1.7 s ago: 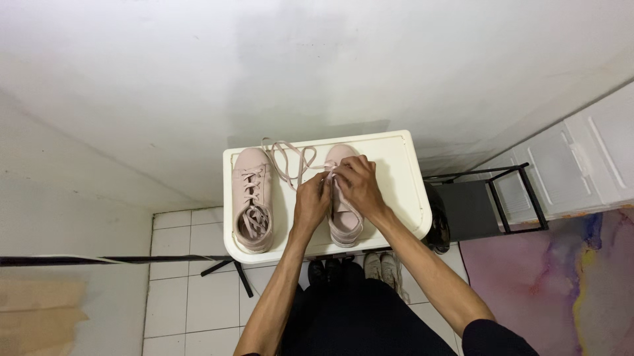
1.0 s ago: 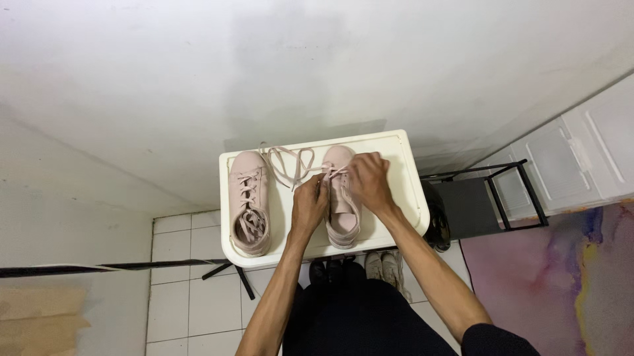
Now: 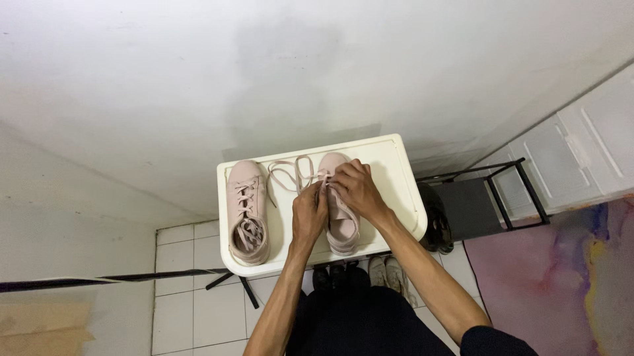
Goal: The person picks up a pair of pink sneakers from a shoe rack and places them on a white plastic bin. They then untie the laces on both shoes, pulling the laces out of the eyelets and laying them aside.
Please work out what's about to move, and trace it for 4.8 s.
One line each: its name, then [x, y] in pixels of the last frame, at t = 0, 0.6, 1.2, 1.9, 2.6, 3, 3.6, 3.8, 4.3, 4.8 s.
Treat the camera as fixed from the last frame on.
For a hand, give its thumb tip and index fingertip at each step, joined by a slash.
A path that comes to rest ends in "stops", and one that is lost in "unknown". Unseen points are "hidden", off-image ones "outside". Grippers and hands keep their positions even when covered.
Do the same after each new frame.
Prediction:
pink shoelace: [303, 175] [319, 179] [330, 179] [332, 179] [336, 181] [333, 180] [329, 179] [322, 177] [327, 175] [329, 177]
left hand: [324, 187]/[322, 181] [325, 190]/[323, 184] [324, 191]/[322, 184] [314, 184]/[323, 184] [329, 181]/[324, 181] [327, 175]/[326, 172] [323, 170]/[323, 175] [313, 171]/[310, 162] [324, 183]/[323, 168] [322, 163]/[323, 167]
right hand: [332, 186]/[332, 180] [357, 183]/[357, 170] [373, 176]/[376, 167] [365, 185]/[371, 179] [342, 198]/[340, 177] [342, 196]/[340, 179] [339, 197]/[339, 179] [341, 195]/[340, 177] [328, 173]/[327, 175] [342, 176]/[343, 159]

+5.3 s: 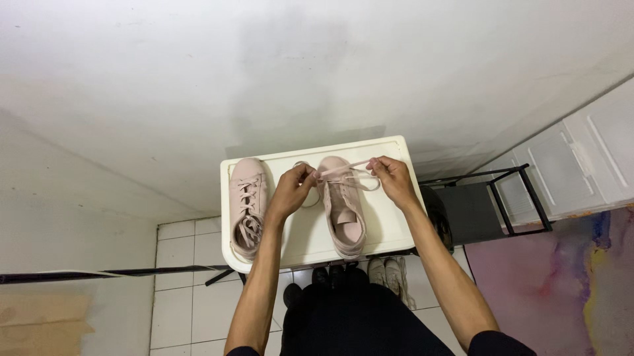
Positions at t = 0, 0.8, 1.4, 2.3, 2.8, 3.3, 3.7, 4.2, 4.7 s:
pink shoelace: [343, 172] [340, 175] [335, 168] [329, 176] [328, 178] [323, 180] [323, 177] [325, 176] [330, 175]
left hand: [317, 172]/[317, 178] [324, 175]/[323, 177] [330, 188]/[326, 182] [325, 184]/[312, 165] [331, 195]/[317, 176] [329, 186]/[318, 180] [316, 183]/[314, 183] stops
right hand: [371, 160]/[366, 166] [362, 171]/[362, 159] [345, 142]/[343, 146] [334, 190]/[334, 182] [340, 173]/[341, 173] [330, 182]/[328, 179] [326, 191]/[322, 173] [328, 187]/[324, 170] [346, 166]/[346, 155]

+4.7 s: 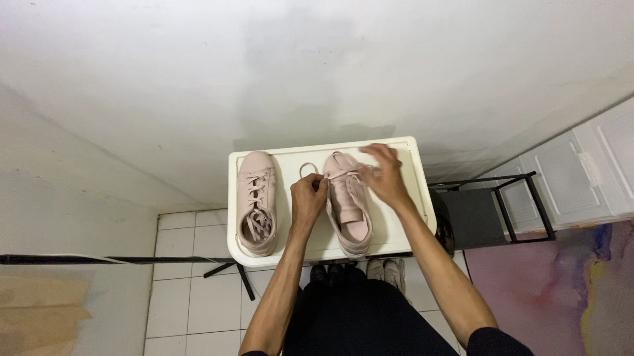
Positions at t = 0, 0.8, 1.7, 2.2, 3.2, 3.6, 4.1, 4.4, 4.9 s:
pink shoelace: [342, 173] [372, 169] [354, 171] [351, 172] [371, 167] [361, 172] [367, 170] [370, 171] [352, 162]
left hand: [326, 178]/[324, 178] [326, 178]/[324, 178] [324, 180]/[323, 181] [325, 179]/[323, 181] [355, 174]/[352, 168] [321, 151]/[321, 148] [296, 135]/[292, 128] [345, 160]/[335, 128] [309, 155]/[296, 138]
right hand: [359, 166]/[360, 154] [331, 182]/[332, 179] [362, 163]/[363, 168] [350, 181]/[355, 162] [358, 184]/[360, 173] [370, 184]/[368, 168] [413, 169]/[408, 161] [394, 156]/[389, 151] [353, 184]/[357, 174]

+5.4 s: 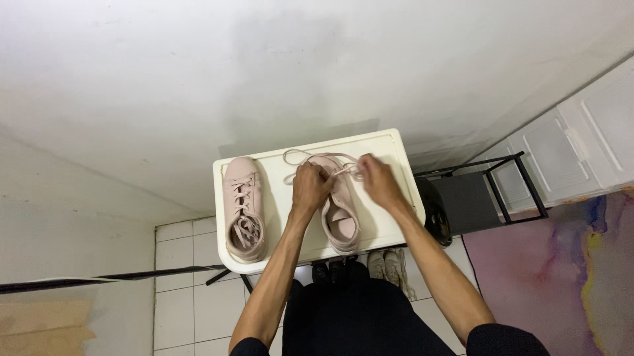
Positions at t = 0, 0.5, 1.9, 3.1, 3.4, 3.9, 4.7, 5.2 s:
pink shoelace: [342, 166] [352, 159] [352, 165] [381, 162] [364, 162] [384, 167] [356, 163] [358, 157]
left hand: [333, 178]/[325, 178] [332, 176]/[324, 178] [331, 177]/[323, 179] [332, 173]/[325, 175] [332, 174]/[325, 176] [332, 175]/[325, 175] [292, 164]/[283, 158] [316, 134]/[313, 136]
right hand: [361, 169]/[359, 170] [338, 178]/[338, 168] [375, 168]/[376, 169] [343, 174]/[343, 173] [379, 171]/[381, 172] [339, 173]/[340, 171] [351, 168]/[352, 162] [368, 162]/[371, 157]

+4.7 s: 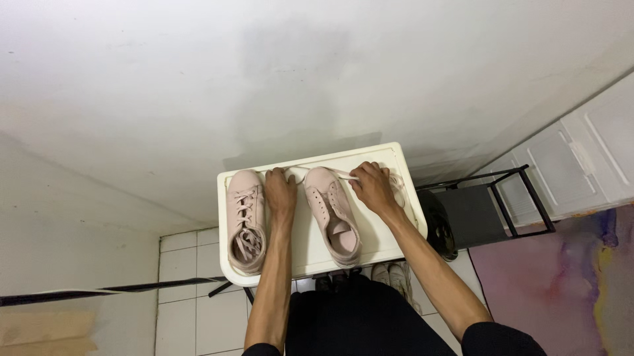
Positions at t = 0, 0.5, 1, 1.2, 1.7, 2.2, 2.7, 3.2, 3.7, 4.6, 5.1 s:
pink sneaker: [332, 216] [332, 216] [332, 216] [332, 216] [335, 215] [339, 209] [370, 194] [373, 191] [376, 186] [376, 186] [369, 188]
pink sneaker: [246, 221] [246, 221] [246, 221] [246, 221] [246, 221] [246, 221] [246, 221] [246, 221] [254, 215] [324, 207] [324, 204]
pink shoelace: [355, 178] [360, 174] [403, 194] [402, 192] [381, 172] [401, 182] stops
left hand: [291, 178]/[282, 172] [315, 149]/[312, 152] [373, 183]/[371, 181] [343, 174]/[339, 168] [328, 215]/[309, 205] [332, 222]/[318, 202] [359, 208]/[350, 185] [357, 213]/[343, 194] [248, 231]/[237, 219] [312, 220]/[305, 205] [332, 214]/[321, 202]
right hand: [350, 182]/[351, 177] [366, 176]/[369, 172] [393, 194]/[391, 177] [378, 194]/[378, 179] [366, 180]/[366, 178] [350, 221]/[354, 203] [390, 200]/[388, 190] [384, 203]/[390, 186] [370, 198]/[376, 186] [338, 225]/[340, 211] [392, 199]/[394, 196]

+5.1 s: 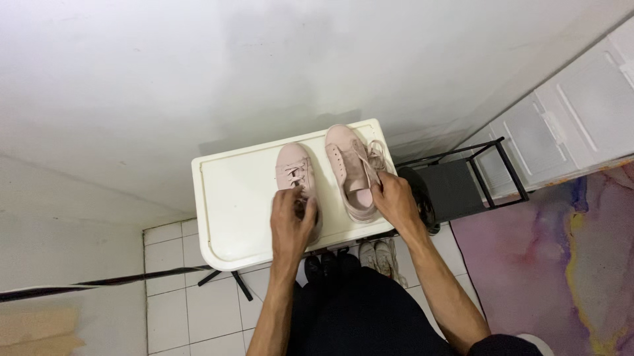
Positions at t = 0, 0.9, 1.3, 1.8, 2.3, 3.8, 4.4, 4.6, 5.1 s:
pink sneaker: [352, 172] [268, 180] [265, 193] [236, 209] stops
pink sneaker: [297, 191] [280, 207] [280, 207] [280, 207] [311, 199] [323, 193] [320, 200] stops
left hand: [313, 200]/[301, 188] [255, 202]/[253, 187] [253, 209]/[253, 198] [222, 228]/[209, 215] [313, 210]/[308, 190] [324, 203]/[317, 189] [326, 201]/[320, 193] [321, 198]/[318, 194] [331, 203]/[319, 192]
right hand: [375, 182]/[377, 180] [293, 195]/[293, 190] [286, 205]/[287, 202] [311, 215]/[312, 204] [345, 205]/[342, 186] [334, 215]/[343, 206] [338, 213]/[342, 204] [334, 212]/[338, 195] [334, 186]/[332, 195]

